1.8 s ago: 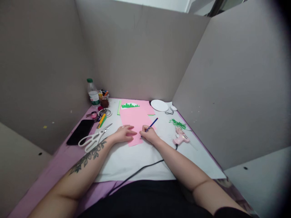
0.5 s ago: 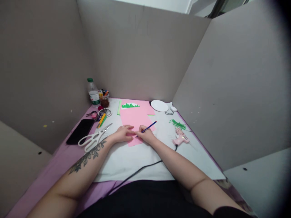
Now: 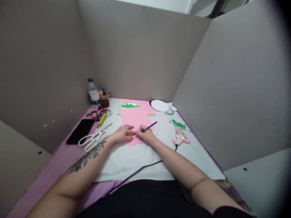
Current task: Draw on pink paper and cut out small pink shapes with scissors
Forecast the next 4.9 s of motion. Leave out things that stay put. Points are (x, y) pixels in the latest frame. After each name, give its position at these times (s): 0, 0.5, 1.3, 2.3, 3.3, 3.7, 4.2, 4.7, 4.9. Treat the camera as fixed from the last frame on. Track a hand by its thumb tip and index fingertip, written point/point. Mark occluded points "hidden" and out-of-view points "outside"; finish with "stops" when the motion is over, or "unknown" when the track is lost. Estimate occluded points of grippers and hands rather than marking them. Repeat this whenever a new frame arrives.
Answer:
blue pencil: (147, 128) (148, 128) (149, 127) (149, 126) (152, 123) (152, 131) (128, 123) (114, 118) (113, 119)
right hand: (137, 132)/(141, 134) (138, 131)/(141, 133) (139, 131)/(142, 133) (141, 131)/(143, 132) (142, 129)/(146, 131) (144, 127)/(141, 124) (141, 132)/(143, 117) (147, 134)/(142, 133) (146, 134)/(141, 134)

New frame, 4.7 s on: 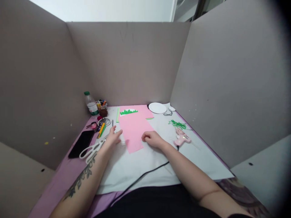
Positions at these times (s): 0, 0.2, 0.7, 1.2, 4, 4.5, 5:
white-handled scissors: (95, 149) (95, 149) (95, 149) (97, 146) (125, 137) (146, 133) (150, 127)
left hand: (122, 130)/(117, 126) (121, 131)/(118, 128) (132, 138)/(128, 126) (106, 140)/(99, 138) (125, 130)/(124, 127) (133, 130)/(135, 129) (128, 128)/(126, 128)

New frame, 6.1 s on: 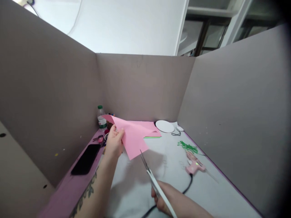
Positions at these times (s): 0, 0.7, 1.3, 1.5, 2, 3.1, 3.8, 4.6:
white-handled scissors: (151, 176) (151, 175) (151, 174) (151, 173) (149, 171) (151, 170) (172, 180) (171, 182)
pink paper sheet: (134, 134) (137, 138) (137, 138) (137, 138) (137, 138) (139, 138) (139, 146) (149, 157)
left hand: (126, 128)/(122, 123) (130, 132)/(127, 126) (131, 132)/(127, 127) (130, 132)/(126, 127) (129, 132)/(125, 127) (132, 133)/(129, 127) (133, 136)/(131, 128) (146, 147)/(147, 137)
right hand: (158, 208)/(153, 198) (157, 199)/(152, 192) (158, 198)/(154, 192) (157, 198)/(154, 191) (155, 192)/(154, 186) (157, 193)/(155, 190) (192, 202)/(181, 199) (191, 200)/(183, 199)

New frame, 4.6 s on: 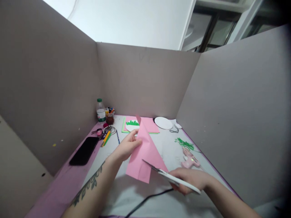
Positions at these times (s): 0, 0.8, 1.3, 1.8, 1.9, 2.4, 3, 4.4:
white-handled scissors: (167, 176) (160, 155) (155, 151) (172, 145) (166, 144) (156, 142) (151, 137) (151, 138)
pink paper sheet: (146, 151) (148, 135) (148, 135) (146, 133) (146, 133) (143, 134) (143, 136) (141, 138)
small pink paper piece: hidden hidden (141, 143) (135, 138) (134, 137) (136, 142) (136, 141) (133, 157)
left hand: (144, 141)/(146, 132) (141, 139)/(140, 133) (139, 141)/(137, 134) (134, 138)/(131, 132) (133, 138)/(131, 132) (135, 141)/(129, 132) (143, 145)/(128, 131) (136, 142)/(134, 136)
right hand: (185, 192)/(176, 191) (169, 169)/(169, 168) (161, 165)/(162, 164) (171, 155)/(158, 152) (162, 150)/(155, 145) (153, 146)/(147, 145) (144, 143)/(147, 140) (147, 146)/(148, 144)

